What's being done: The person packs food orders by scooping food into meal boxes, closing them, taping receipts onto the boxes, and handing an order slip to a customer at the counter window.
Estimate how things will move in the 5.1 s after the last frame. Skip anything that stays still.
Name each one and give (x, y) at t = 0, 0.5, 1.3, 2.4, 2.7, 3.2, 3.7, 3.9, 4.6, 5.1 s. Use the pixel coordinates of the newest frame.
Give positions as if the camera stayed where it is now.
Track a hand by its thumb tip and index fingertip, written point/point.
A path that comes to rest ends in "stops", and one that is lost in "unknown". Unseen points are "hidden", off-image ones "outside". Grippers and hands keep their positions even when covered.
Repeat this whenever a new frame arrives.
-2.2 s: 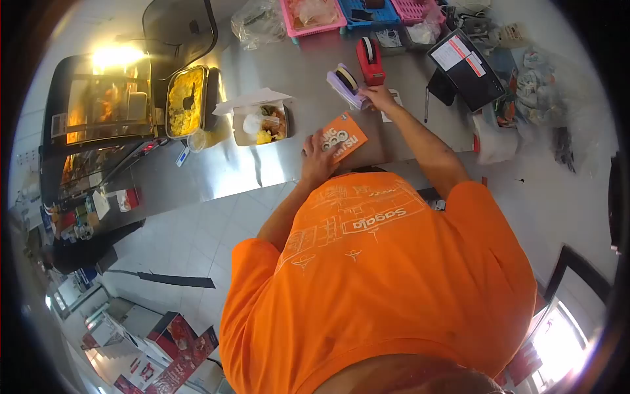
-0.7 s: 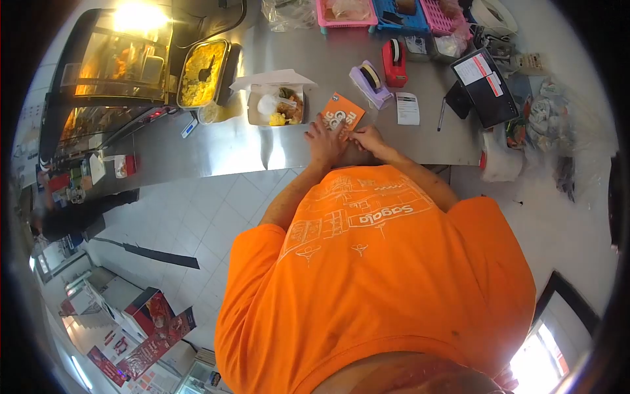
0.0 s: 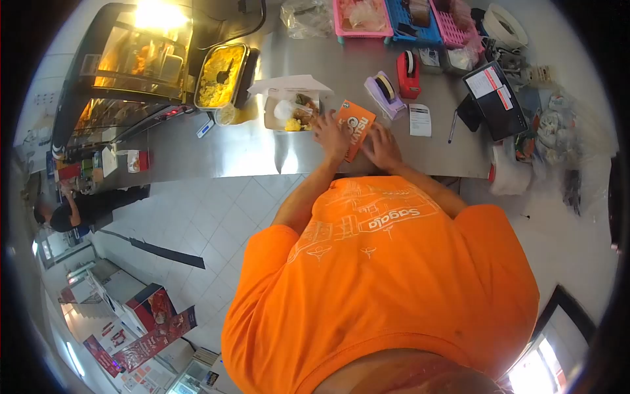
orange Mang Katsu meal box: (353, 128) (346, 94) (346, 93) (346, 93) (346, 93) (346, 93) (346, 93) (346, 93) hidden hidden
orange Mang Katsu meal box: (291, 108) (290, 114) (289, 145) (298, 148) (303, 143) (303, 142) (300, 124) (315, 107) (341, 91) (337, 119)
left hand: (349, 121)/(335, 112) (294, 118)/(271, 99) (283, 158)/(271, 153) (294, 172)/(291, 141) (302, 169)/(305, 148) (312, 162)/(302, 144) (312, 148)/(297, 125) (324, 133)/(311, 106) (341, 101)/(322, 79) (341, 124)/(334, 111)
right hand: (362, 147)/(365, 130) (348, 106)/(343, 93) (302, 137)/(304, 123) (319, 147)/(303, 137) (327, 147)/(319, 142) (396, 100)/(396, 102) (403, 116)/(407, 117) (361, 118)/(361, 123) (352, 93)/(364, 82) (365, 120)/(362, 122)

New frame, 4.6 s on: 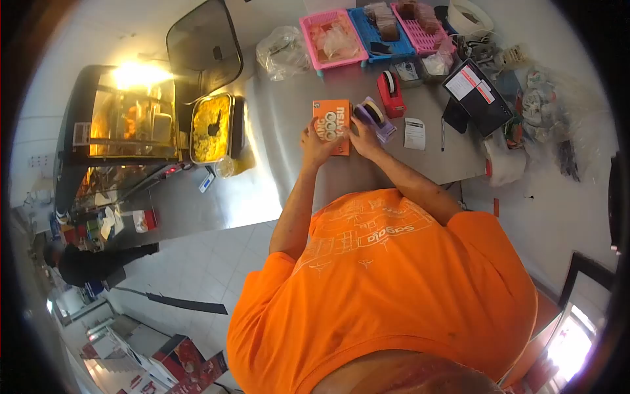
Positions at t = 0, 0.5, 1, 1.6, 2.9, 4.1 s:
orange Mang Katsu meal box: (332, 127) (333, 155) (342, 162) stops
short white receipt: (414, 134) (414, 134) (407, 117) (343, 161) stops
left hand: (334, 137)/(311, 120) (338, 160)/(329, 148) (327, 164)/(305, 156) (347, 182)/(345, 170) (339, 165)/(326, 144) (341, 184)/(335, 159)
right hand: (343, 128)/(352, 113) (360, 151)/(358, 153) (412, 125)/(409, 123) (386, 124)/(389, 124) (381, 124)/(387, 125) (349, 176)/(358, 177)

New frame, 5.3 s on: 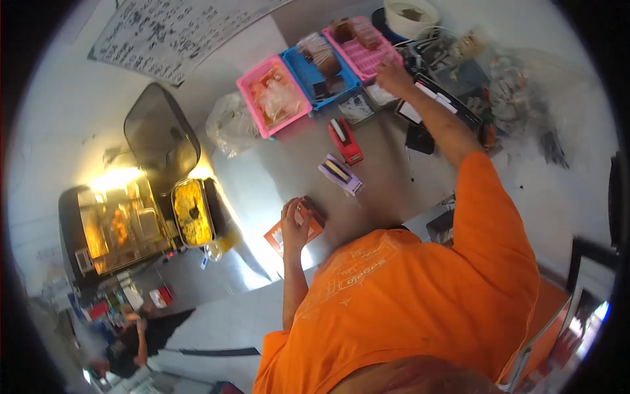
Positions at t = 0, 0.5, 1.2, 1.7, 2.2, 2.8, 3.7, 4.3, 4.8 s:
short white receipt: (291, 227) (285, 236) (292, 235) (292, 235) (292, 235) (295, 234) (300, 236) (294, 238) (294, 238)
small clear plastic packet: hidden hidden (383, 89) (384, 89) (349, 157) (313, 182) hidden hidden hidden
left hand: (309, 211)/(301, 198) (313, 207)/(303, 198) (343, 207)/(338, 194) (342, 223)/(338, 211) (350, 190)/(360, 181) (290, 225)/(279, 217) (293, 238)/(290, 231) (384, 325)/(389, 321) (431, 376)/(440, 373)
right hand: (382, 82)/(382, 80) (386, 81)/(386, 80) (380, 82)/(376, 78) (382, 79)/(384, 78) (367, 169)/(367, 161) (327, 192)/(319, 183) (299, 222)/(299, 211) (400, 349)/(402, 345) (407, 382)/(409, 380)

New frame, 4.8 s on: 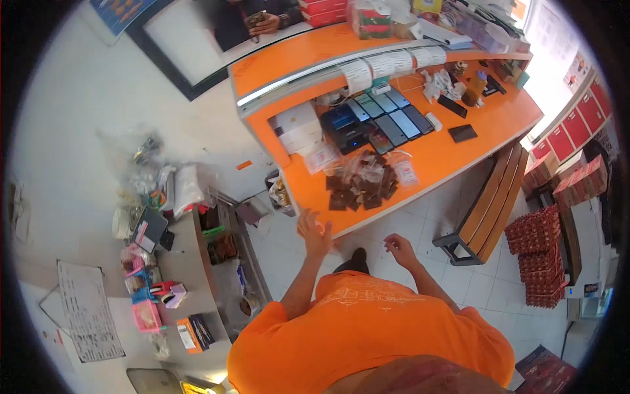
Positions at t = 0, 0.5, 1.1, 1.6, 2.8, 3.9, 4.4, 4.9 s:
long printed order slip: (381, 65) (381, 65) (381, 65) (381, 65) (400, 67) (281, 64) (305, 40) (305, 40)
small folded white paper: (434, 121) (434, 121) (434, 121) (434, 121) (434, 121) (434, 121) (434, 119) (420, 125)
left hand: (330, 222)/(317, 212) (375, 98)/(360, 82) (408, 61)/(386, 53) (426, 61)/(407, 48) (408, 68)/(404, 70) (282, 58)/(267, 53) (293, 27)/(279, 29) (428, 114)/(419, 109)
right hand: (388, 245)/(386, 242) (431, 168)/(429, 166) (443, 136)/(441, 135) (443, 143)/(442, 142) (441, 143)/(441, 142) (424, 127)/(422, 121) (441, 121)/(449, 114) (431, 114)/(427, 114)

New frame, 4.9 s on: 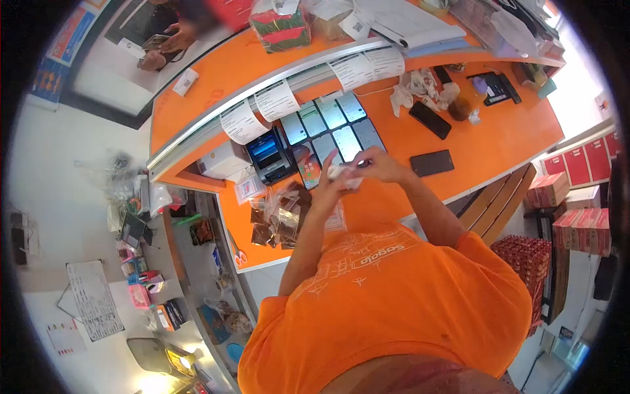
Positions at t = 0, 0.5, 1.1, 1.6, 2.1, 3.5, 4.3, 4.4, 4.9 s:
small folded white paper: (345, 173) (299, 238) (382, 123) (429, 75) hidden hidden hidden hidden hidden
left hand: (344, 172)/(339, 158) (301, 232)/(286, 222) (348, 163)/(333, 150) (333, 196)/(329, 186) (331, 199)/(330, 191) (321, 223)/(323, 218) (271, 275)/(272, 268) (261, 282)/(263, 276) (245, 272)/(248, 268)
right hand: (354, 168)/(352, 163) (330, 98)/(328, 89) (387, 129)/(390, 118) (419, 89)/(421, 80) (330, 23)/(345, 3) (262, 105)/(246, 100) (256, 40)/(257, 12) (262, 27)/outside (266, 49)/(261, 24)

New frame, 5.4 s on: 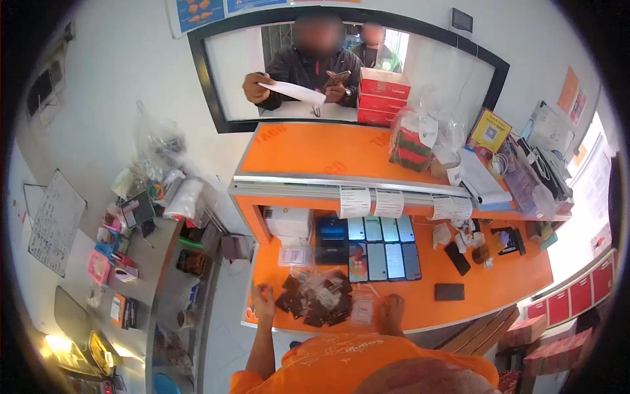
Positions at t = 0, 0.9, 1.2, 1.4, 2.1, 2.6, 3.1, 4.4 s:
long printed order slip: (444, 208) (444, 208) (444, 208) (444, 208) (444, 208) (442, 207) (432, 161) hidden
left hand: (269, 287)/(265, 284) (272, 264)/(267, 267) (273, 264)/(267, 266) (274, 265)/(266, 266) (269, 268)/(265, 268) (263, 296)/(258, 296) (245, 324)/(243, 323) (242, 358)/(241, 361)
right hand: (384, 303)/(387, 296) (370, 225)/(375, 221) (383, 227)/(386, 226) (403, 231)/(405, 231) (451, 232)/(453, 231) (439, 209)/(453, 209) (438, 159)/(441, 145) (375, 62)/(372, 53)

